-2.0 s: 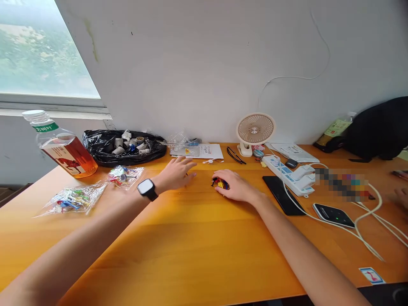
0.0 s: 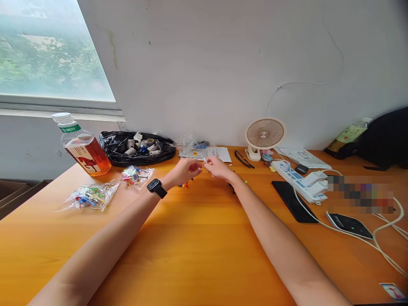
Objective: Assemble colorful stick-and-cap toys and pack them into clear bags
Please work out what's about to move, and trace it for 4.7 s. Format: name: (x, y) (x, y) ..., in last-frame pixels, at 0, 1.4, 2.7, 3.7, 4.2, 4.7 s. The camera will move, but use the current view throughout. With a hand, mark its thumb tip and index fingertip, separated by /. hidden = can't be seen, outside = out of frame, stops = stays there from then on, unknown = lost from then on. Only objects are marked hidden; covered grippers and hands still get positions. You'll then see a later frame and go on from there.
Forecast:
white plastic stick: (203, 162) (207, 175) stops
black plastic stick: hidden (222, 167) (209, 174) stops
yellow plastic stick: (235, 191) (235, 191) (235, 191) (220, 165) (208, 156) (202, 157)
left hand: (201, 171)/(201, 171) (194, 158)/(196, 157) (202, 175)/(204, 175) (201, 173)/(202, 169) (206, 163)/(209, 162) (200, 173)/(197, 172)
right hand: (204, 167)/(203, 168) (219, 169)/(216, 161) (225, 179)/(223, 175) (221, 173)/(223, 169) (206, 160)/(207, 157) (204, 163)/(201, 162)

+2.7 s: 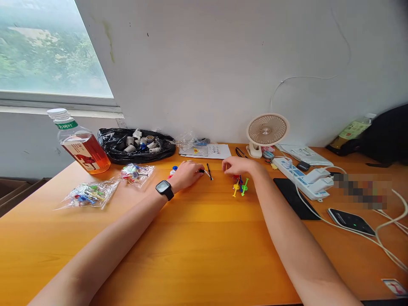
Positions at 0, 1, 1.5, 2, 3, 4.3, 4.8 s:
yellow plastic stick: (236, 188) (222, 162) (209, 153) (202, 155) (212, 173) stops
red plastic stick: (237, 179) (237, 179) (237, 179) (237, 179) (237, 179) (213, 163) (214, 170)
left hand: (202, 173)/(205, 172) (202, 171)/(203, 167) (207, 161)/(210, 159) (201, 170)/(198, 169) (198, 179)/(202, 172) (209, 178)/(206, 177) (203, 175)/(202, 174)
right hand: (226, 177)/(224, 173) (222, 170)/(224, 167) (207, 158)/(208, 155) (205, 160)/(202, 159) (222, 167)/(216, 166) (213, 165)/(210, 164) (229, 177)/(226, 175)

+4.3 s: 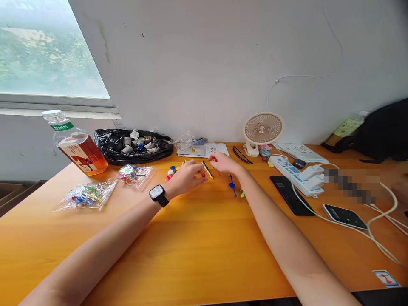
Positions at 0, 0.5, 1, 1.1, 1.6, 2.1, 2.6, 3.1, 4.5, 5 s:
blue plastic stick: (232, 185) (232, 185) (226, 183) (220, 181) (202, 155) (200, 156) (215, 174) hidden (216, 174) (216, 174)
green plastic stick: (242, 194) (242, 194) (242, 194) (242, 194) (242, 194) (242, 194) (242, 194) (242, 194) (212, 158) (208, 158)
blue round cap: (232, 185) (232, 185) (226, 183) (222, 181) (200, 159) (197, 174) (195, 187) (190, 179) hidden hidden
green round cap: (244, 189) (244, 189) (244, 189) (244, 189) hidden hidden hidden hidden (209, 160) (205, 163)
left hand: (206, 177)/(204, 176) (201, 174)/(199, 173) (191, 172)/(193, 166) (191, 167)/(192, 162) (202, 163)/(200, 158) (199, 171)/(199, 168) (198, 192)/(197, 187) (192, 182)/(191, 177) (208, 163)/(208, 154) (204, 170)/(206, 167)
right hand: (210, 164)/(208, 163) (226, 175)/(223, 174) (230, 186)/(227, 183) (225, 183)/(224, 181) (200, 162)/(201, 157) (198, 164)/(198, 161) (210, 170)/(208, 166) (196, 174)/(195, 173) (208, 163)/(207, 154) (206, 165)/(202, 156)

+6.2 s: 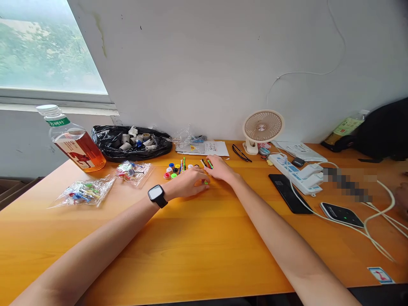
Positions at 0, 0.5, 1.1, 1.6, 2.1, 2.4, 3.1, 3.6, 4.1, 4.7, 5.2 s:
pile of colorful sticks and caps: (178, 170) (193, 173) (189, 172) (190, 172) (193, 173) (193, 173) (195, 173) (196, 174) (195, 173) (189, 173) (184, 170)
left hand: (208, 186)/(209, 185) (200, 181)/(203, 174) (183, 162)/(187, 159) (187, 182)/(188, 163) (196, 186)/(196, 167) (198, 189)/(197, 171) (200, 190)/(200, 172) (204, 182)/(206, 166) (203, 178)/(202, 167) (189, 170)/(188, 157) (184, 168)/(186, 159)
right hand: (205, 167)/(206, 162) (204, 174)/(202, 167) (203, 171)/(197, 165) (204, 172)/(198, 165) (202, 173)/(197, 167) (201, 171)/(195, 167) (204, 169)/(197, 165) (204, 170)/(199, 171) (203, 168)/(200, 166) (191, 169)/(192, 161) (186, 168)/(186, 160)

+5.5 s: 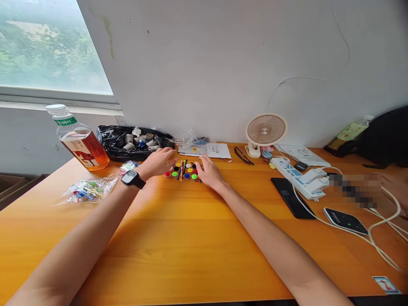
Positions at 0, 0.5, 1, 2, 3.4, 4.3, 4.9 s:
clear plastic toy bag: (130, 167) (130, 167) (136, 178) (195, 166) hidden hidden hidden
long red stick with cap: hidden hidden hidden (207, 209) (185, 196) (186, 193) (191, 163)
left hand: (176, 159)/(177, 153) (135, 162)/(129, 159) (141, 176)/(139, 159) (194, 158)/(193, 145) (190, 205)/(188, 197) (188, 202)/(187, 198) (193, 170)/(192, 173)
right hand: (196, 163)/(196, 159) (192, 169)/(191, 173) (202, 156)/(201, 160) (205, 174)/(201, 173) (207, 178)/(208, 174) (202, 173)/(203, 172) (205, 165)/(202, 165)

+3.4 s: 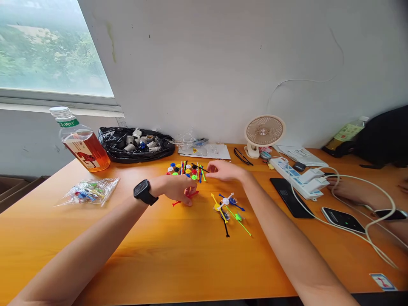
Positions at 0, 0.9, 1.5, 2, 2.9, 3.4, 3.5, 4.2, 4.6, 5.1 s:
long red stick with cap: (186, 196) (187, 193) (192, 164) (208, 155) (213, 153) (216, 164) (216, 166) stops
long yellow stick with cap: (218, 207) (218, 207) (218, 207) (218, 207) (218, 207) (218, 207) (218, 207) (217, 202) (216, 157) (214, 152)
left hand: (191, 206)/(189, 198) (189, 203)/(188, 199) (193, 171)/(192, 173) (209, 155)/(206, 154) (216, 154)/(210, 154) (212, 166)/(210, 166) (211, 170)/(210, 168) (204, 174)/(205, 167) (211, 150)/(214, 152) (215, 155)/(214, 151)
right hand: (207, 178)/(209, 175) (202, 174)/(204, 173) (205, 166)/(203, 166) (208, 166)/(206, 164) (210, 156)/(212, 154) (215, 167)/(214, 163) (216, 169)/(215, 164) (212, 208)/(221, 202) (214, 155)/(213, 159) (213, 151)/(214, 152)

